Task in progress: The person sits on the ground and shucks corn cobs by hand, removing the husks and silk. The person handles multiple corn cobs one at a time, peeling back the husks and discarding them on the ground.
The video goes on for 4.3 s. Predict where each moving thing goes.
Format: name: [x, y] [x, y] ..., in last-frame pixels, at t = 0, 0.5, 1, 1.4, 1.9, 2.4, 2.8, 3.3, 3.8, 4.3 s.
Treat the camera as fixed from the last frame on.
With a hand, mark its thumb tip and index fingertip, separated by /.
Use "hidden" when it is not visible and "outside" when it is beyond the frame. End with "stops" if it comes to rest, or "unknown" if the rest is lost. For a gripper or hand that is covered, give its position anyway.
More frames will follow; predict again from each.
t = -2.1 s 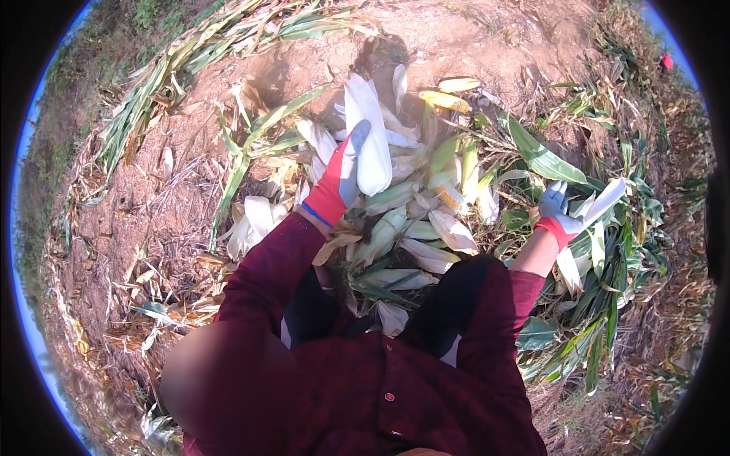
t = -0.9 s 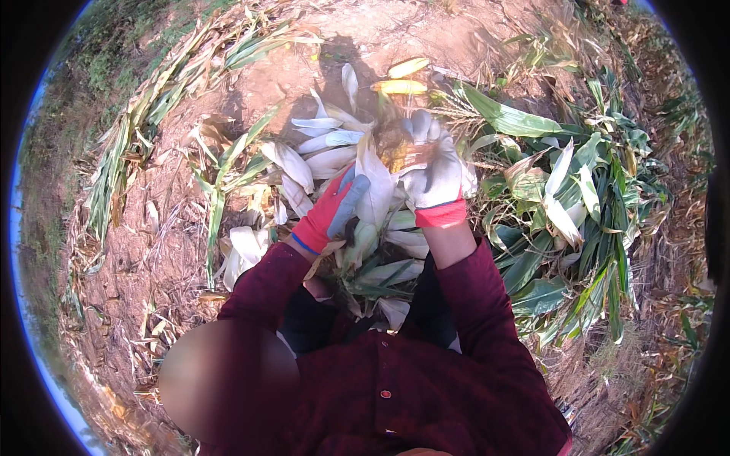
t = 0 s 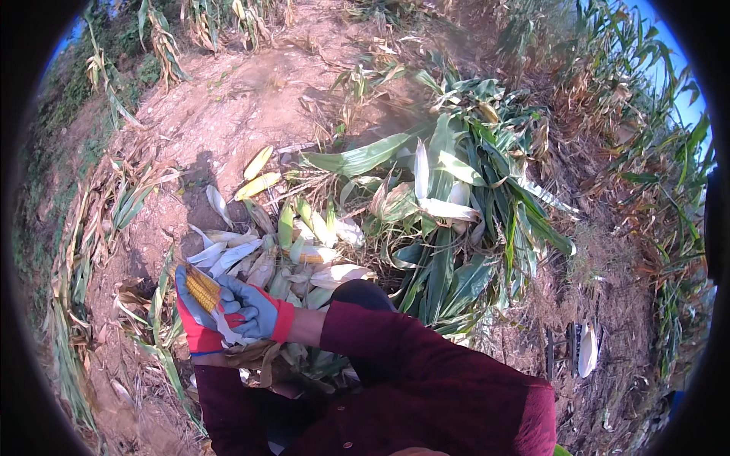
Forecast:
yellow corn cob with white husk: [208, 296] [187, 307] [170, 311] [210, 299] [215, 305] [212, 317] [223, 314] [227, 309] [247, 297] [272, 250]
left hand: [177, 277]/[193, 268] [139, 299]/[146, 290] [134, 295]/[136, 292] [167, 291]/[181, 279] [162, 293]/[182, 277] [151, 298]/[178, 263] [191, 292]/[175, 283] [164, 295]/[172, 276] [139, 322]/[147, 303] [135, 314]/[147, 303]
right hand: [227, 277]/[233, 295] [245, 291]/[256, 315] [264, 301]/[251, 273] [241, 346]/[234, 309] [249, 350]/[237, 317] [257, 359]/[238, 329] [265, 359]/[248, 340] [259, 361]/[248, 356] [258, 277]/[247, 275] [280, 238]/[271, 232]

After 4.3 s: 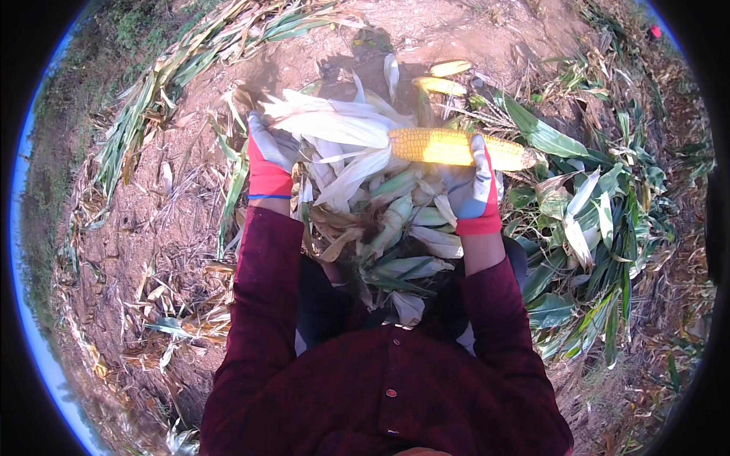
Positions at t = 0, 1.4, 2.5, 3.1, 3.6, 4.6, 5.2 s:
yellow corn cob with white husk: [456, 148] [369, 167] [384, 157] [397, 169] [362, 193] [323, 198] [357, 181]
left hand: [248, 111]/[270, 108] [334, 111]/[361, 116] [399, 164]/[377, 125] [409, 184]/[394, 157] [389, 153]/[371, 132] [345, 163]/[352, 143] [342, 112]/[366, 110]
right hand: [478, 146]/[467, 133] [369, 213]/[382, 174] [396, 159]/[400, 125] [403, 143]/[392, 148] [568, 131]/[560, 119] [368, 178]/[376, 125] [358, 224]/[345, 210]

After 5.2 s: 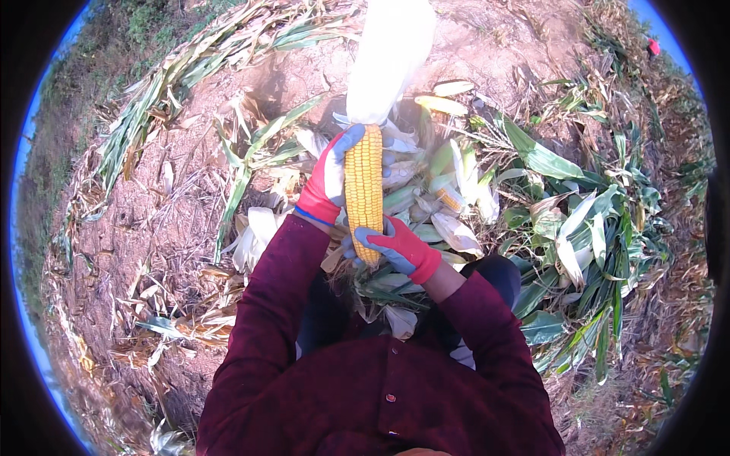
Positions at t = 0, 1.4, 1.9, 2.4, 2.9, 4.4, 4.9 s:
yellow corn cob with white husk: [364, 194] [392, 224] [375, 211] [384, 207] [381, 207] [395, 208] [377, 200]
left hand: [355, 127]/[377, 127] [385, 165]/[401, 159] [395, 196]/[398, 163] [404, 215]/[412, 173] [401, 210]/[411, 166] [422, 191]/[424, 176] [346, 123]/[387, 143]
right hand: [362, 235]/[350, 221] [422, 219]/[423, 195] [481, 178]/[487, 151] [436, 197]/[450, 159] [438, 199]/[453, 159] [593, 199]/[572, 163] [372, 241]/[386, 205]

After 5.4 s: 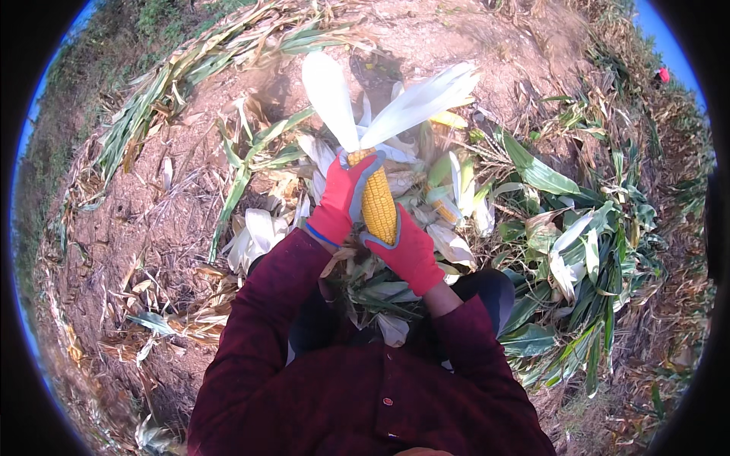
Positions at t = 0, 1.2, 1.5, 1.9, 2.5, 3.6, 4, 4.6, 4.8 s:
yellow corn cob with white husk: [375, 199] [382, 226] [380, 249] [397, 266] [406, 255] [384, 222] [398, 237] [410, 236] [411, 242]
left hand: [378, 156]/[374, 149] [383, 159]/[401, 159] [404, 190]/[418, 188] [428, 239]/[433, 227] [420, 224]/[442, 214] [413, 206]/[415, 176] [425, 247]/[431, 206] [438, 235]/[449, 206] [444, 245]/[452, 216]
right hand: [370, 237]/[393, 204] [425, 218]/[449, 182] [417, 226]/[426, 185] [484, 208]/[461, 200] [582, 229]/[572, 196] [438, 215]/[455, 182] [434, 225]/[444, 195] [553, 221]/[525, 178] [499, 220]/[470, 185]

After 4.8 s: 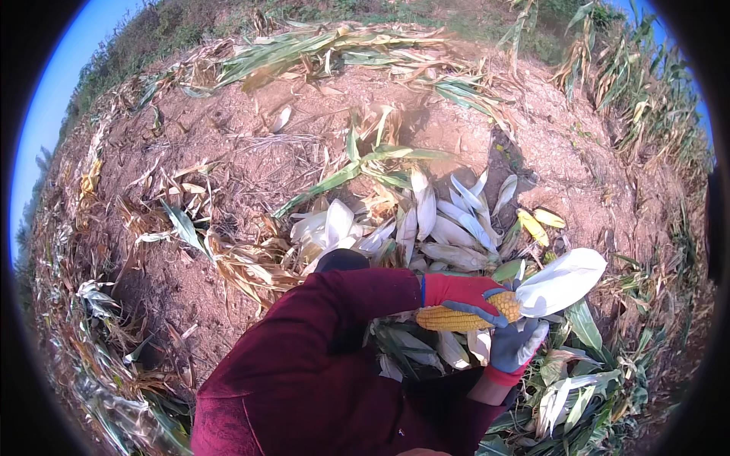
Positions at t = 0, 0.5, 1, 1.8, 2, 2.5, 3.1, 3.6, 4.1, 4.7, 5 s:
yellow corn cob with white husk: [468, 313] [470, 342] [475, 354] [418, 335] [409, 341] [545, 243] hidden hidden hidden hidden hidden
corn ear with green leafy husk: hidden hidden hidden [483, 375] [483, 375] [483, 375] [483, 375] [400, 330] [415, 317] [447, 349] [470, 366]
left hand: [499, 328]/[513, 310] [475, 362]/[493, 335] [469, 376]/[495, 336] [416, 287]/[428, 297] [396, 303]/[402, 301] [408, 330]/[413, 327] [374, 293]/[386, 286] [381, 297]/[390, 294] [377, 289]/[386, 286] [406, 371]/[416, 358] [403, 379]/[413, 360]
right hand: [546, 332]/[537, 294] [554, 322]/[549, 327] [543, 343]/[545, 341] [442, 352]/[449, 326] [401, 355]/[394, 342] [504, 284]/[506, 273] [427, 331]/[439, 325] [405, 352]/[410, 333] [412, 335]/[429, 322] [449, 351]/[456, 329] [495, 350]/[483, 328]

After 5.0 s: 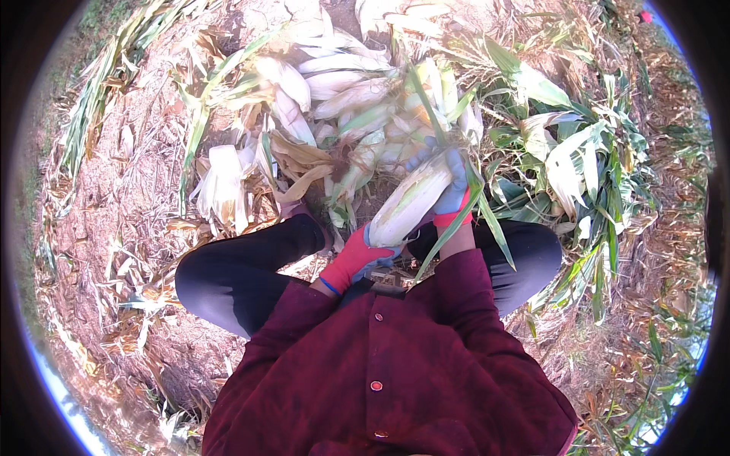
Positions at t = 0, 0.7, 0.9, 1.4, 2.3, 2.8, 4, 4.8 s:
corn ear with green leafy husk: [411, 202] [392, 249] [391, 248] [472, 229] [666, 230] [272, 110] [426, 220] [448, 210]
left hand: [394, 251]/[390, 223] [384, 271]/[383, 255] [374, 270]/[373, 256] [377, 268]/[383, 256] [366, 188]/[376, 189] [247, 196]/[256, 199] [375, 233]/[361, 196] [377, 236]/[353, 199]
right hand: [460, 155]/[429, 141] [316, 238]/[313, 215] [321, 222]/[320, 213] [383, 186]/[378, 187] [397, 171]/[374, 161] [436, 158]/[419, 147] [425, 187]/[404, 183] [404, 191]/[401, 188]

